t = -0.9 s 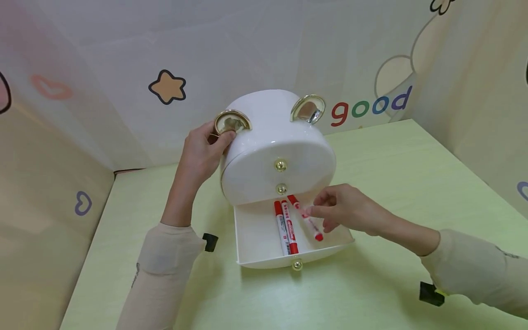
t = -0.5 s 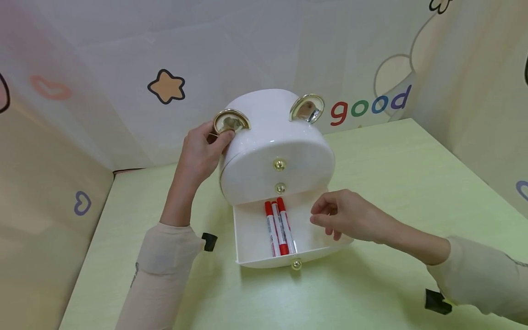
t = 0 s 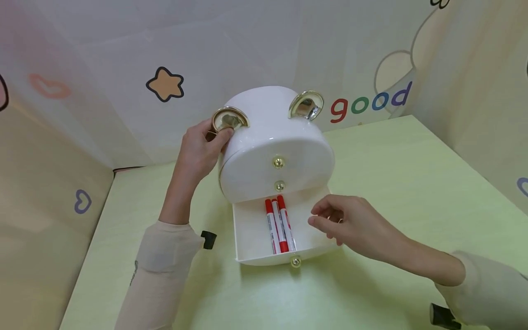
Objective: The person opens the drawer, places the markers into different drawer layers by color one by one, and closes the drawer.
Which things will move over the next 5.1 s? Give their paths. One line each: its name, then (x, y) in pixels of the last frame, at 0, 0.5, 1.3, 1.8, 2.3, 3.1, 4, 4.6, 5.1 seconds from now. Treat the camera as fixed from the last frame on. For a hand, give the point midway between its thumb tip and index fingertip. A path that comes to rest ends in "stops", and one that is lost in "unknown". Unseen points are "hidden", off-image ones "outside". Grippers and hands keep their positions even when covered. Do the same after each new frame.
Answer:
white drawer with gold knob: (291, 233) (291, 233) (291, 233) (291, 232) (290, 224) (281, 207) (274, 202) stops
right hand: (310, 219) (314, 240) (298, 260) (295, 261) (295, 250) (287, 218) (284, 204) stops

